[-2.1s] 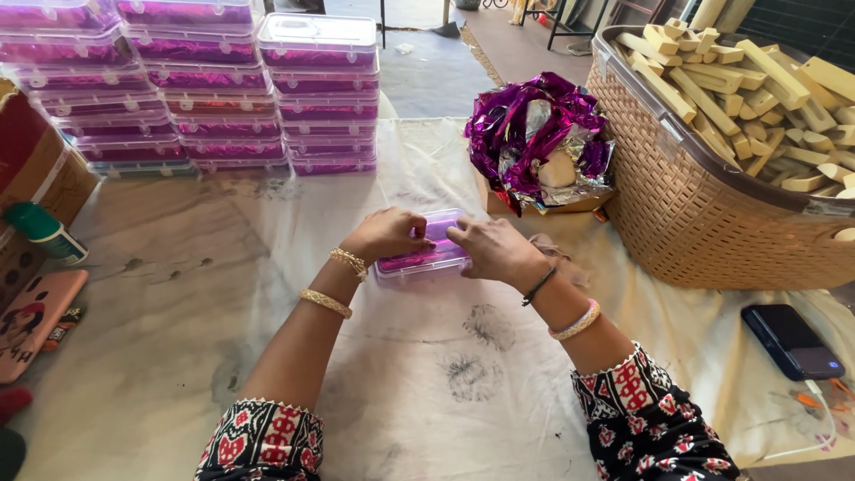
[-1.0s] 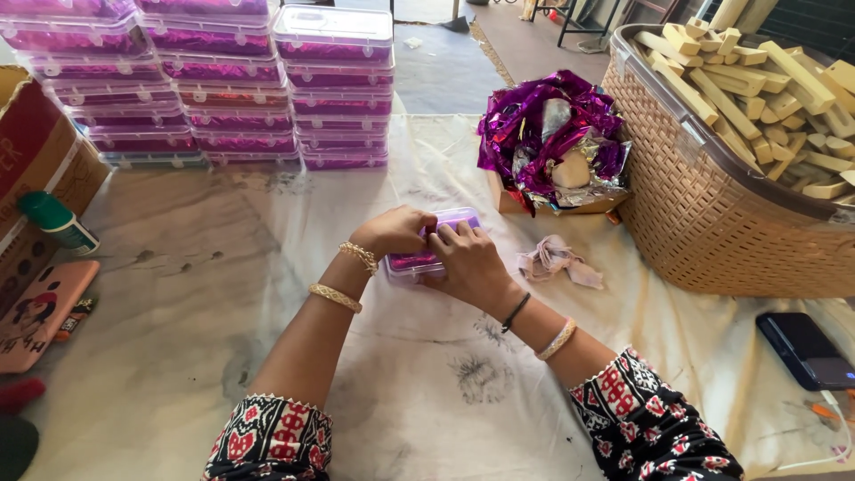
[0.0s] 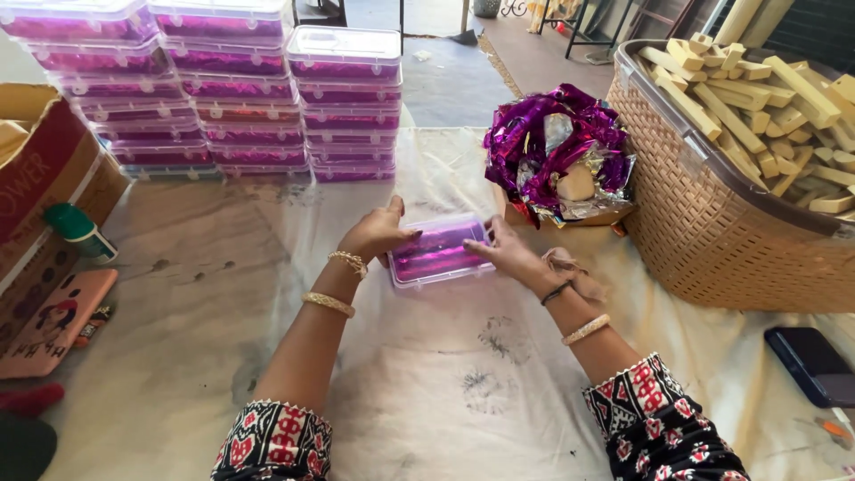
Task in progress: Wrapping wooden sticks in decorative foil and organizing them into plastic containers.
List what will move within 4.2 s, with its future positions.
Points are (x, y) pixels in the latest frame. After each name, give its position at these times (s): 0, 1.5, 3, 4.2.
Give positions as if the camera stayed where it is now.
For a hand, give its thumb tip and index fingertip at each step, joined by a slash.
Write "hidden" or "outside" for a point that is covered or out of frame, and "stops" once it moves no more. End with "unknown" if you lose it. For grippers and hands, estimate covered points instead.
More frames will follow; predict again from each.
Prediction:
clear plastic container with purple foil contents: (440, 251) (351, 27) (342, 28) (342, 28)
left hand: (419, 228)/(399, 207) (346, 38)/(359, 30) (460, 280)/(453, 248) (458, 278)/(452, 248)
right hand: (466, 244)/(483, 230) (493, 207)/(473, 221) (602, 150)/(607, 146) (743, 179)/(755, 204)

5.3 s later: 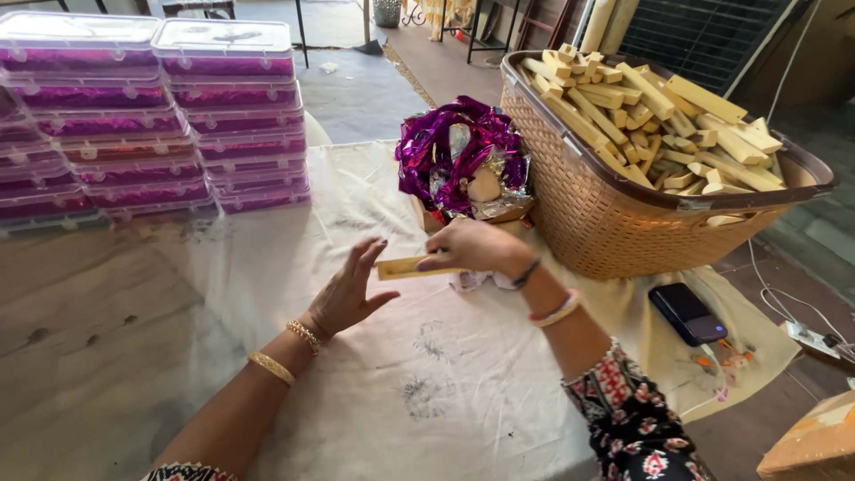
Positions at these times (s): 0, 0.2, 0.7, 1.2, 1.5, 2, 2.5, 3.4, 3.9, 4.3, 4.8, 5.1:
small pale pink cloth: (477, 281) (477, 281) (467, 253) (414, 281) (439, 260) (460, 271) (484, 284) (484, 284) (484, 284) (484, 284) (394, 304) (439, 295)
slotted wooden stick: (418, 267) (417, 272) (410, 276) (394, 280) (409, 278) (405, 275) (407, 278) (404, 276) (395, 278) (406, 268) stops
slotted wooden stick: hidden hidden hidden hidden hidden hidden hidden (650, 129) (407, 265) (425, 300) (417, 300) (412, 301)
left hand: (397, 291)/(384, 247) (390, 288)/(387, 265) (388, 295)/(384, 268) (388, 296)/(375, 273) (387, 295)/(377, 273) (381, 294)/(368, 274) (371, 293)/(366, 273) (375, 291)/(368, 273) (388, 291)/(381, 260) (395, 313)/(391, 288) (394, 317)/(395, 264) (396, 314)/(394, 276)
right hand: (422, 270)/(441, 262) (424, 251)/(436, 251) (462, 248)/(459, 238) (417, 282)/(422, 276) (433, 255)/(434, 250) (419, 263)/(434, 269) (553, 131)/(556, 134) (642, 125)/(646, 125) (425, 278)/(425, 258) (475, 303)/(445, 260) (403, 306)/(386, 294) (440, 296)/(435, 293)

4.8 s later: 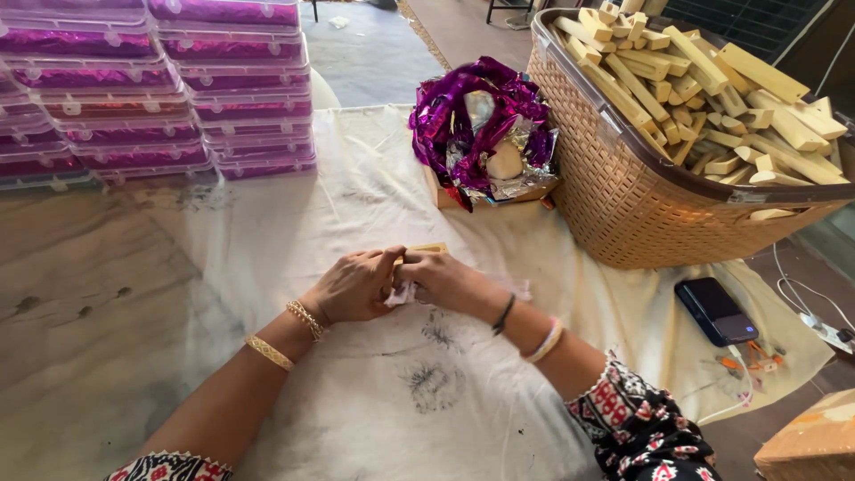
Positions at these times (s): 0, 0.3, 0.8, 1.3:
small pale pink cloth: (403, 290) (450, 280) (414, 270) (499, 244)
slotted wooden stick: (426, 284) (421, 284) (443, 289) (413, 235)
left hand: (401, 301)/(405, 245) (403, 297)/(403, 258) (394, 287)/(395, 269) (381, 256)/(375, 233)
right hand: (412, 291)/(395, 278) (451, 280)/(445, 277) (416, 275)/(408, 260) (486, 233)/(486, 228)

